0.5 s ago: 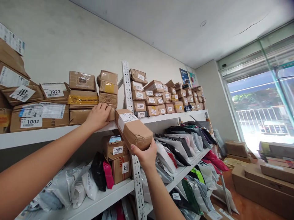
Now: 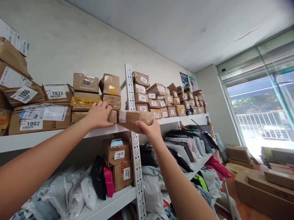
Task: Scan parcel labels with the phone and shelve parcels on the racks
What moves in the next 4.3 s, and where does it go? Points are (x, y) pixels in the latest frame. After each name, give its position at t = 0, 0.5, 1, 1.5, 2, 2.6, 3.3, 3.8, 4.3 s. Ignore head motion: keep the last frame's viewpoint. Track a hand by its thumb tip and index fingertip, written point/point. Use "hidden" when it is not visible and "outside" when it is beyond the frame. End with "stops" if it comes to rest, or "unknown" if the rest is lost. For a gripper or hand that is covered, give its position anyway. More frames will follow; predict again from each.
long brown cardboard box with white shipping label: (135, 120) (133, 120) (123, 116) (122, 116) (121, 118) stops
small brown parcel labeled 1006: (24, 95) (24, 95) (24, 95) (24, 95) (24, 95) (29, 96) (22, 94) (6, 97) (6, 97)
left hand: (113, 119)/(110, 109) (121, 102)/(110, 84) (120, 102)/(111, 88) (111, 103)/(100, 91) (86, 123)/(90, 114) (15, 105)/(25, 83) (9, 106)/(28, 84) outside unknown
right hand: (136, 122)/(141, 119) (132, 120)/(139, 117) (117, 116)/(128, 115) (114, 100)/(123, 98) (100, 109)/(114, 99) (102, 106)/(115, 101) (100, 103)/(116, 98) (86, 139)/(75, 129) (63, 139)/(58, 134)

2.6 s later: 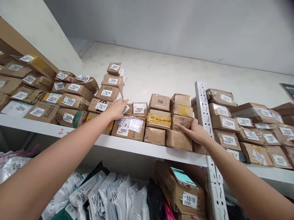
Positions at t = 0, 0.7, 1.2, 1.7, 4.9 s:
small brown parcel labeled 1006: (126, 109) (125, 107) (122, 109) (122, 109) (66, 66)
flat brown parcel labeled 7023: (86, 81) (86, 81) (86, 81) (86, 81) (77, 80)
left hand: (121, 114)/(127, 100) (118, 115)/(129, 101) (93, 165)/(101, 156) unknown
right hand: (177, 124)/(189, 120) (179, 122)/(193, 118) (165, 161)/(160, 147) (145, 152)/(141, 145) (73, 78)/(79, 76)

